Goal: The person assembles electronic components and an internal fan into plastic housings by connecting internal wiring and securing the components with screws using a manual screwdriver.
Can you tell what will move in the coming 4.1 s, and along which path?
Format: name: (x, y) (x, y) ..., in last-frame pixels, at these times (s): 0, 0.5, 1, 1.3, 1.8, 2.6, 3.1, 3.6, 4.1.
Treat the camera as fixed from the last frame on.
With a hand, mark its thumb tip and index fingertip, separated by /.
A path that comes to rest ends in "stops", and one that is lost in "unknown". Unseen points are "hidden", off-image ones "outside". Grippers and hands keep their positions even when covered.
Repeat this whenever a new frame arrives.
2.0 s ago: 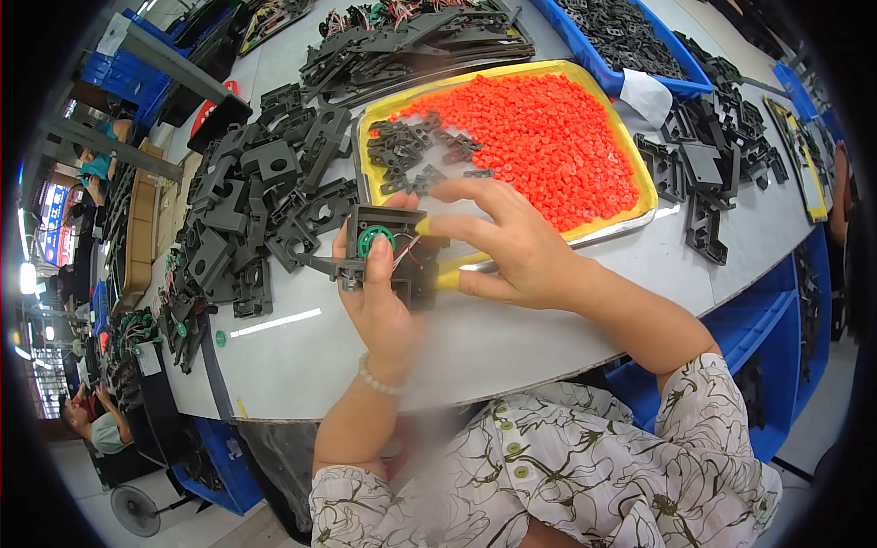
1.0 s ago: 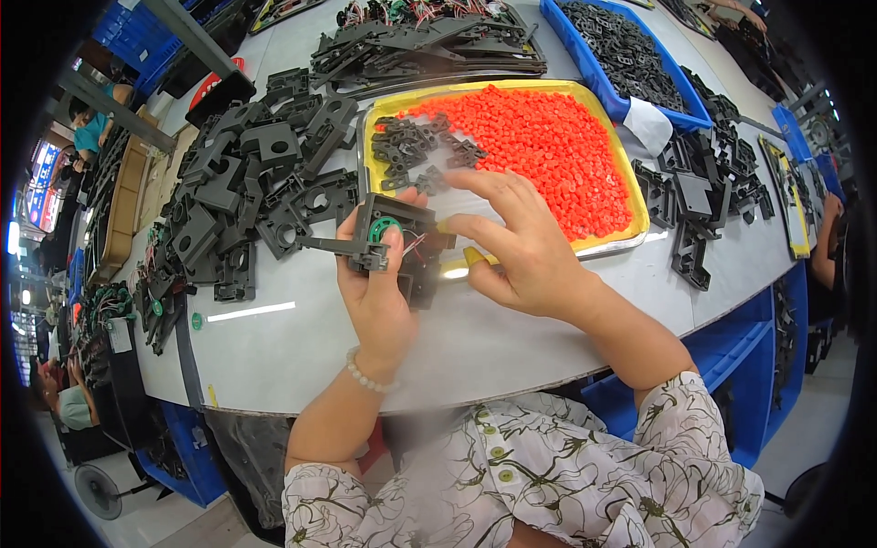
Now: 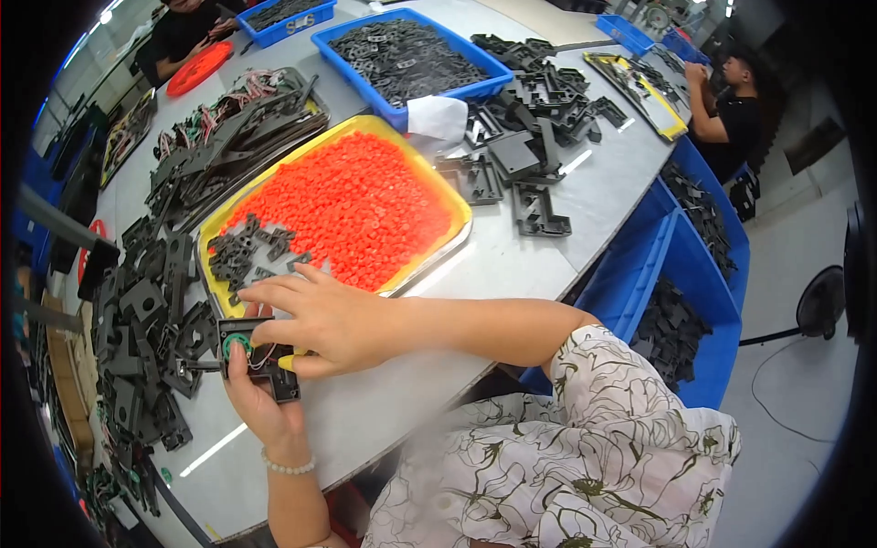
black housing assembly with green board and wires: (258, 356) (265, 352) (269, 352) (271, 348) (275, 348) (265, 354) (275, 352) stops
flat black L-shaped cover: (473, 178) (473, 176) (444, 279) (431, 333) (413, 347) (394, 367) stops
left hand: (230, 344)/(247, 313) (235, 339)/(249, 306) (241, 337)/(253, 307) (242, 333)/(256, 303) (247, 335)/(260, 301) (255, 347)/(243, 317) (274, 344)/(257, 315) stops
right hand: (295, 357)/(271, 336) (496, 194)/(490, 180) (480, 235)/(464, 241) (426, 291)/(419, 282) (414, 362)/(385, 324) (345, 340)/(307, 320) (333, 345)/(315, 340) (326, 347)/(316, 340) (331, 346)/(295, 336)

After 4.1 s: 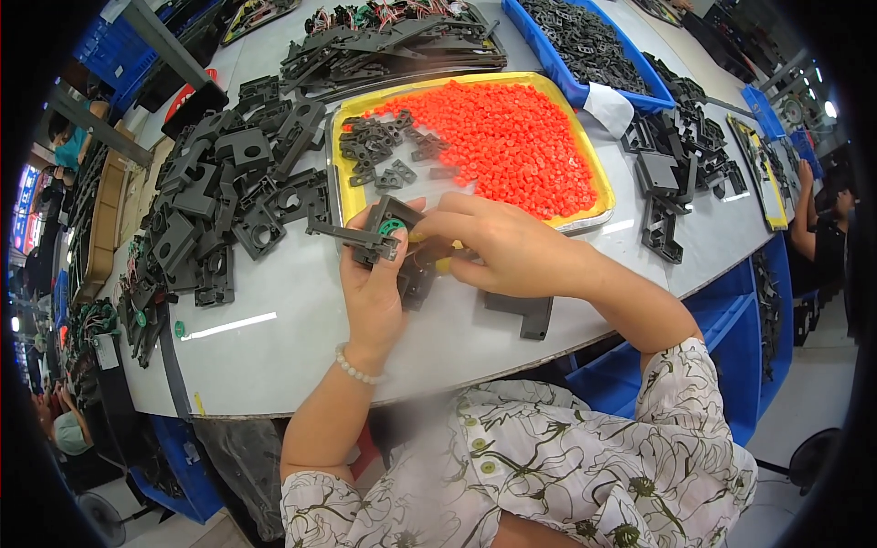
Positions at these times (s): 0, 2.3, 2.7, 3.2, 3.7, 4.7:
black housing assembly with green board and wires: (395, 244) (383, 240) (377, 246) (369, 247) (373, 267) (367, 255)
flat black L-shaped cover: (522, 310) (432, 251) (430, 258) (421, 264) (388, 249) (375, 261)
left hand: (397, 232)/(387, 201) (317, 240)/(387, 196) (333, 239)/(385, 197) (369, 265)/(382, 206) (342, 255)/(366, 205) (349, 258)/(358, 191)
right hand: (459, 262)/(427, 237) (452, 279)/(441, 199) (442, 276)/(427, 202) (430, 287)/(420, 215) (416, 323)/(425, 209) (407, 269)/(390, 254)

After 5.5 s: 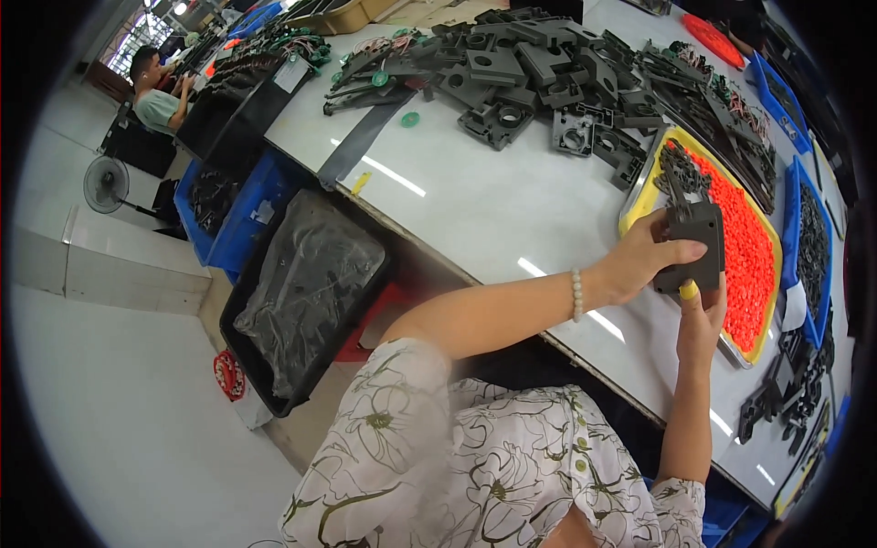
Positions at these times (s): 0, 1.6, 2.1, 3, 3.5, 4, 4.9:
black housing assembly with green board and wires: (688, 244) (359, 255) hidden hidden hidden hidden hidden
flat black L-shaped cover: (695, 247) (364, 252) hidden hidden hidden hidden hidden
black housing with round hole: (573, 133) (573, 133) (573, 133) (565, 144) (568, 225) (574, 234) (633, 220)
left hand: (695, 250)/(698, 224) (364, 270)/(358, 243) (312, 251)/(299, 234) (549, 161)/(549, 148) (536, 254)/(539, 231) (544, 261)/(557, 232) (614, 177)/(638, 204)

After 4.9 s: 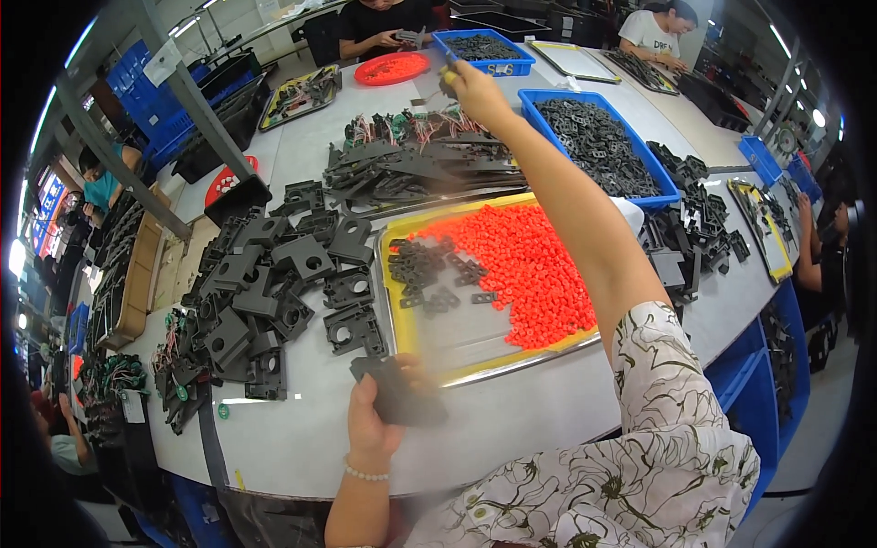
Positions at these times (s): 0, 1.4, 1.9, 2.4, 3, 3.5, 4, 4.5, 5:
black housing with round hole: (395, 390) (403, 377) (389, 374) (384, 348) (443, 366) (485, 392) (477, 377) (501, 403) (498, 394)
long black tapered plate with wires: (449, 62) (384, 12) (420, 6) (552, 254) (539, 367) (518, 351) (515, 370) (511, 381) (515, 382)
left hand: (354, 372)/(393, 362) (387, 372)/(402, 348) (360, 378)/(376, 341) (333, 351)/(357, 306) (397, 348)/(447, 332) (468, 380)/(477, 347) (505, 407)/(466, 338) (518, 429)/(509, 362) (522, 426)/(492, 344)
right hand: (446, 79)/(446, 76) outside outside (564, 302)/(532, 259) (546, 363)/(536, 369) (529, 397)/(514, 368) (531, 387)/(518, 366) (545, 384)/(535, 361) (551, 386)/(532, 374)

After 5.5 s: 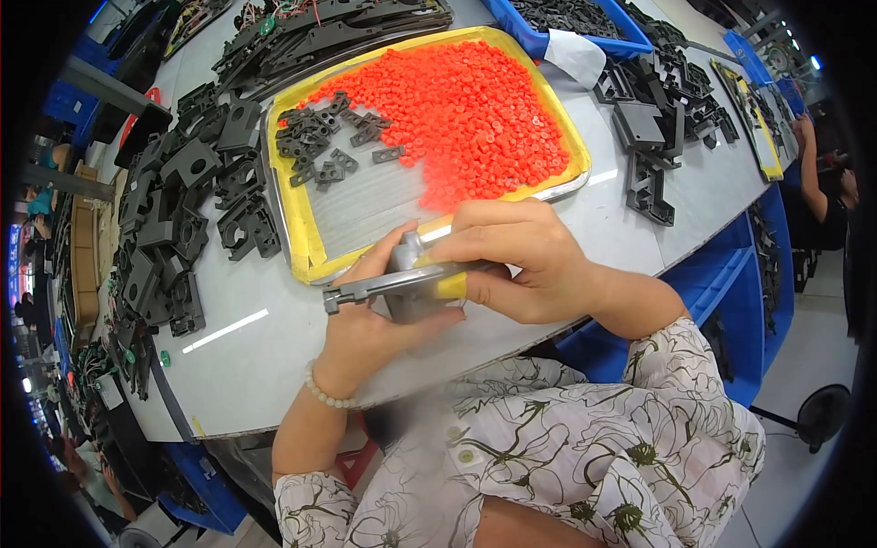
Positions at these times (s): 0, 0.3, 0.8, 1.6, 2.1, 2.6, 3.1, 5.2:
black housing with round hole: (415, 288) (419, 281) (292, 329) (281, 311) (275, 317) (272, 313) (269, 315) (261, 313)
long black tapered plate with wires: (404, 281) (414, 277) (254, 339) (250, 277) (255, 269) (253, 259) (244, 252) (235, 246)
small black two-hole button holder: (388, 155) (388, 155) (383, 157) (370, 191) (370, 191) (370, 191) hidden (363, 191)
left hand: (457, 323)/(412, 228) (455, 326)/(411, 231) (262, 409)/(313, 237) (230, 361)/(307, 203) (226, 358)/(308, 206) (222, 351)/(303, 207) (225, 350)/(306, 201) (214, 346)/(298, 203)
right hand: (463, 282)/(436, 268) (464, 280)/(431, 246) (405, 156)/(398, 144) (418, 162)/(418, 160) (403, 183)/(392, 178) (422, 157)/(422, 156) (416, 150)/(405, 143) (396, 175)/(387, 170)

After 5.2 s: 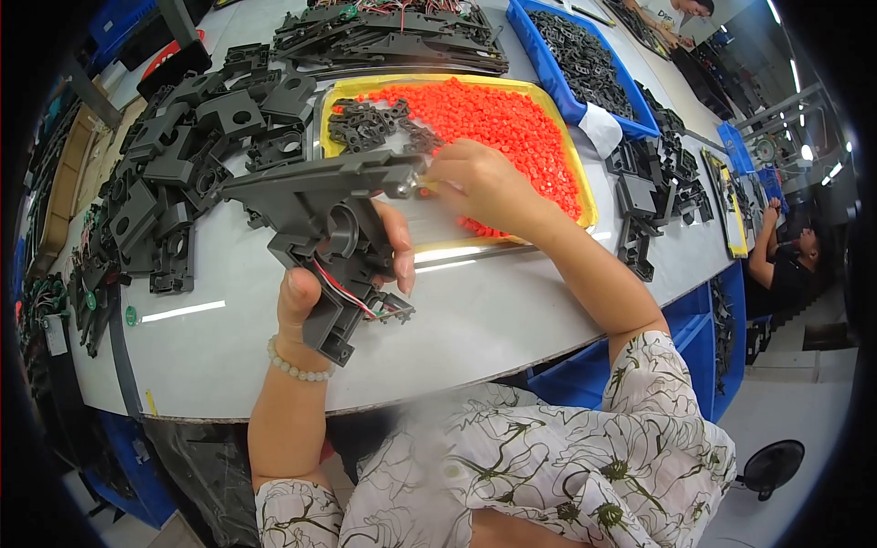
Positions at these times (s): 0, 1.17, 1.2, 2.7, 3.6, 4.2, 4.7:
black housing with round hole: (333, 269) (375, 257) (378, 256) (400, 253) (401, 252) (404, 252) (381, 252)
long black tapered plate with wires: (329, 189) (360, 233) (363, 234) (377, 240) (411, 296) (374, 259) (304, 218)
small black two-hole button holder: (423, 190) hidden hidden hidden (441, 256) (440, 254) (448, 249)
left hand: (278, 287)/(390, 176) (386, 298)/(382, 168) (391, 299)/(386, 170) (407, 304)/(386, 169) (438, 339)/(397, 188) (414, 318)/(392, 181) (344, 292)/(360, 159)
right hand: (443, 188)/(435, 181) (472, 266)/(455, 249) (471, 272)/(456, 258) (439, 274)/(435, 258) (446, 278)/(439, 256) (432, 274)/(435, 250) (440, 279)/(420, 220)

